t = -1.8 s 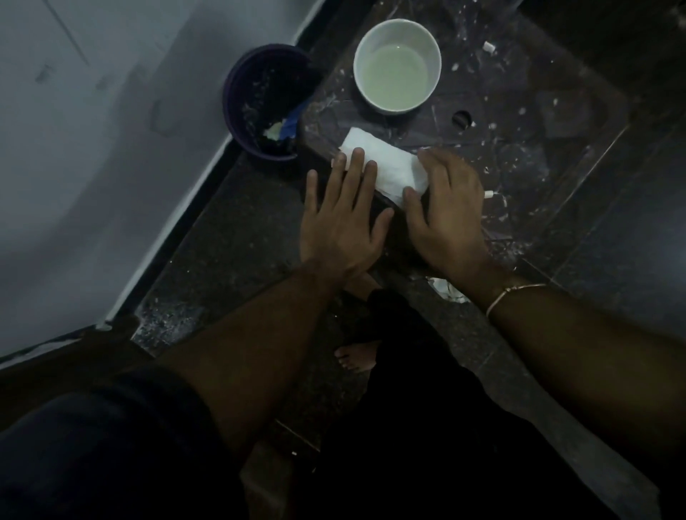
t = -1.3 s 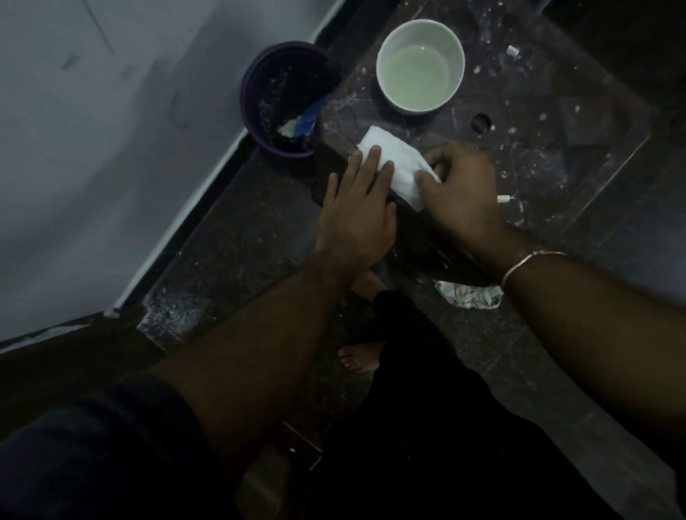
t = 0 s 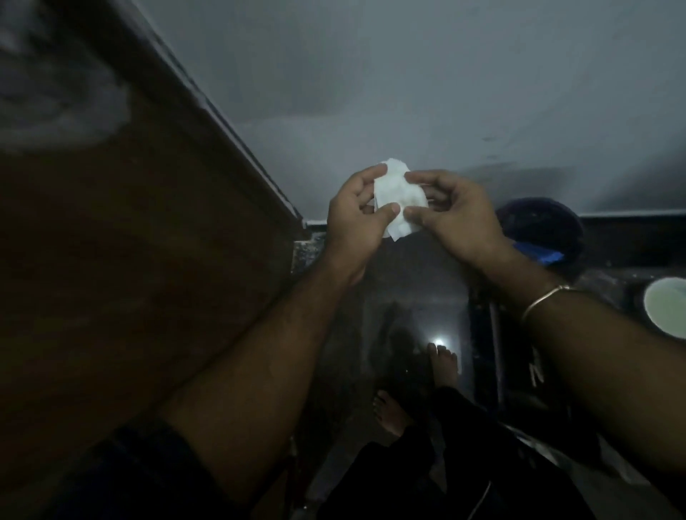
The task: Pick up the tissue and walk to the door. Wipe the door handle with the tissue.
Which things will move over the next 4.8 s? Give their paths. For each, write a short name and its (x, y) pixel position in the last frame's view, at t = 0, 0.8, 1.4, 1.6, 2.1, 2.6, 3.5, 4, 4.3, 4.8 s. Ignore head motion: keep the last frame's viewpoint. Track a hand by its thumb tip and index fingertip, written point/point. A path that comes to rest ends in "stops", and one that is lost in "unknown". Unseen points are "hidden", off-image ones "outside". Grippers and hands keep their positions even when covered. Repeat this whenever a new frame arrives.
white paper tissue: (399, 198) (71, 108) (44, 48) (39, 49) (42, 51) outside outside outside outside outside
left hand: (395, 213)/(383, 173) (63, 108)/(32, 85) (1, 41)/(16, 49) (6, 40)/(16, 49) (19, 50)/(3, 47) outside outside (3, 50)/outside (6, 47)/outside outside
right hand: (407, 213)/(407, 178) (77, 98)/(27, 57) (27, 9)/(29, 6) (21, 33)/(18, 24) (28, 36)/(36, 41) outside outside (17, 11)/(6, 17) (7, 22)/outside (27, 26)/(16, 23)

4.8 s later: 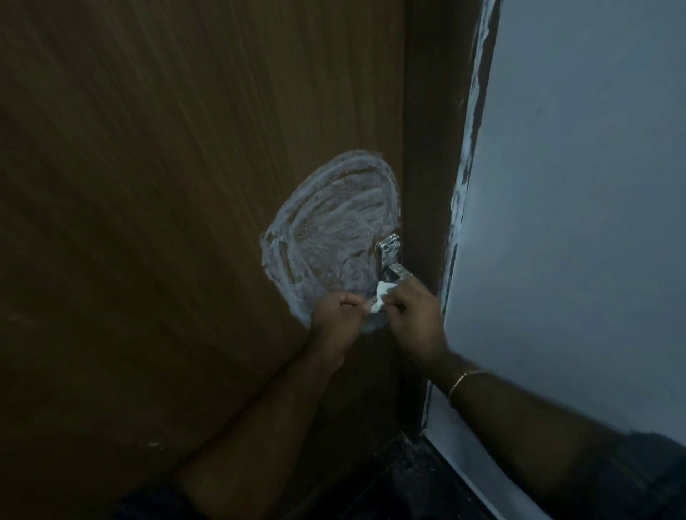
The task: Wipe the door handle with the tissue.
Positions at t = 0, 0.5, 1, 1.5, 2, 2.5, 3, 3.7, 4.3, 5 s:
white paper tissue: (382, 295) (390, 297) (397, 291) (394, 296) (403, 290) (397, 282) (398, 271) (401, 290) (394, 290) (404, 277)
right hand: (387, 306)/(384, 304) (392, 303)/(385, 292) (404, 294)/(398, 289) (400, 299)/(401, 291) (407, 295)/(411, 287) (405, 293)/(396, 278) (401, 293)/(393, 272) (400, 297)/(398, 286) (397, 296)/(388, 284) (412, 290)/(407, 271)

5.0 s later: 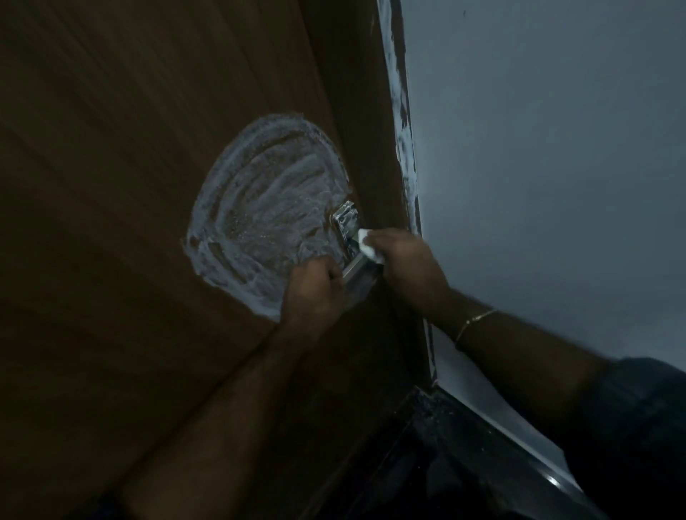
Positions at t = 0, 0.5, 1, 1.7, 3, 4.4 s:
white paper tissue: (369, 246) (357, 272) (352, 260) (348, 251) hidden hidden
right hand: (380, 258)/(371, 238) (364, 273)/(362, 266) (363, 270)/(369, 254) (359, 263)/(361, 252) (366, 259)/(367, 237) (363, 271)/(366, 260)

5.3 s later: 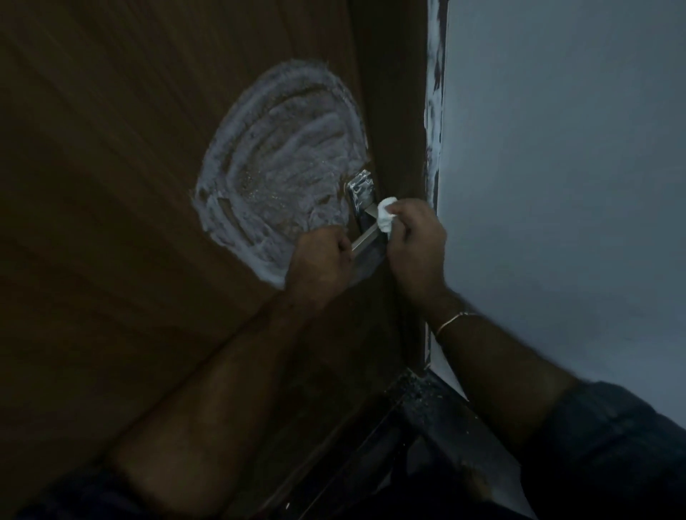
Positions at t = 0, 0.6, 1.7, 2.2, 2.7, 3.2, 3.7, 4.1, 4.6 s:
white paper tissue: (386, 214) (352, 251) (367, 223) (371, 236) (369, 242) (399, 272) (381, 244) (377, 249) (366, 181)
left hand: (345, 245)/(351, 245) (346, 255)/(346, 249) (355, 219)/(354, 220) (349, 216)/(358, 230) (358, 254)/(359, 223) (377, 247)/(381, 242) (390, 254)/(378, 210) (371, 232)/(372, 247) (350, 250)/(350, 245)
right hand: (400, 221)/(391, 216) (358, 255)/(352, 246) (369, 235)/(356, 219) (392, 222)/(388, 223) (390, 240)/(384, 216) (373, 212)/(387, 233) (391, 251)/(382, 218) (379, 237)/(379, 232) (366, 187)/(370, 172)

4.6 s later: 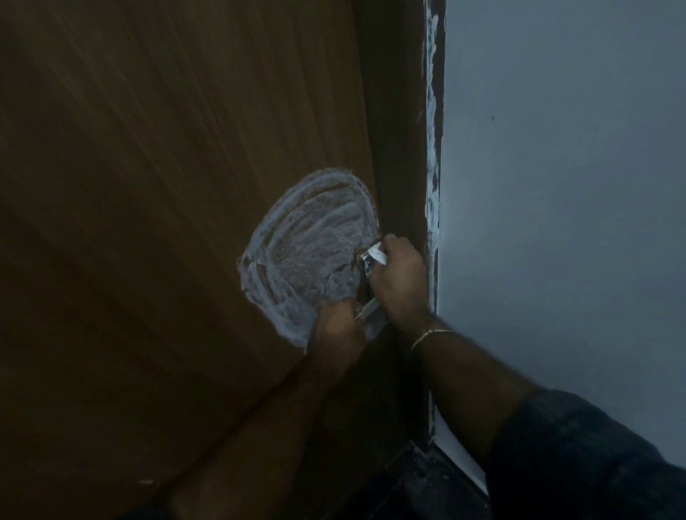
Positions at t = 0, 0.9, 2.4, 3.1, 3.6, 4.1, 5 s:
white paper tissue: (376, 254) (363, 256) (370, 250) (370, 257) (363, 262) (377, 257) (376, 266)
right hand: (376, 259)/(380, 247) (372, 253)/(370, 252) (378, 260)/(369, 247) (376, 269)/(370, 260) (368, 276)/(364, 269) (386, 254)/(385, 243) (383, 260)/(385, 254)

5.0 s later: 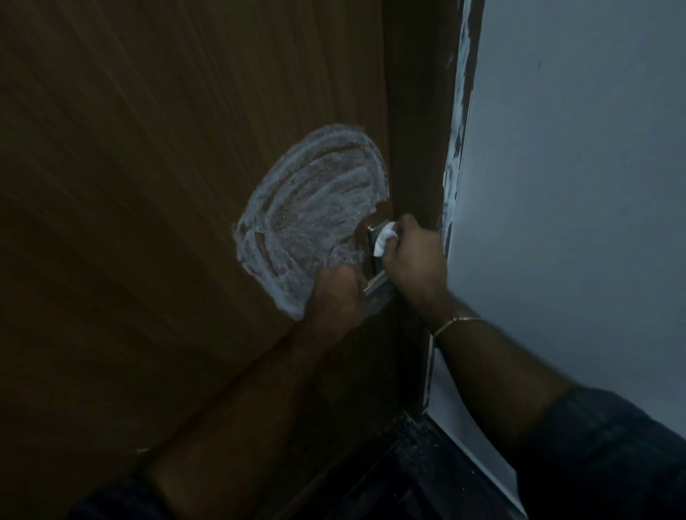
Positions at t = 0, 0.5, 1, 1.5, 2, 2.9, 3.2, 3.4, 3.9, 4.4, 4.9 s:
white paper tissue: (384, 239) (378, 225) (377, 230) (395, 243) (373, 262) (371, 263) (395, 277) (383, 273) (370, 275) (414, 267) (396, 250)
left hand: (363, 290)/(365, 281) (361, 291)/(364, 278) (366, 290)/(368, 288) (365, 291)/(367, 286) (361, 290)/(365, 280) (361, 289)/(365, 281) (367, 289)/(367, 284) (360, 290)/(366, 282) (356, 290)/(365, 286) (356, 288)/(368, 287) (381, 248)/(376, 234)
right hand: (392, 233)/(394, 226) (383, 232)/(378, 220) (388, 275)/(373, 261) (402, 255)/(393, 248) (382, 279)/(385, 266) (372, 271)/(380, 264) (391, 282)/(394, 270) (389, 275)/(392, 267) (379, 290)/(375, 278) (418, 275)/(427, 261) (400, 250)/(401, 233)

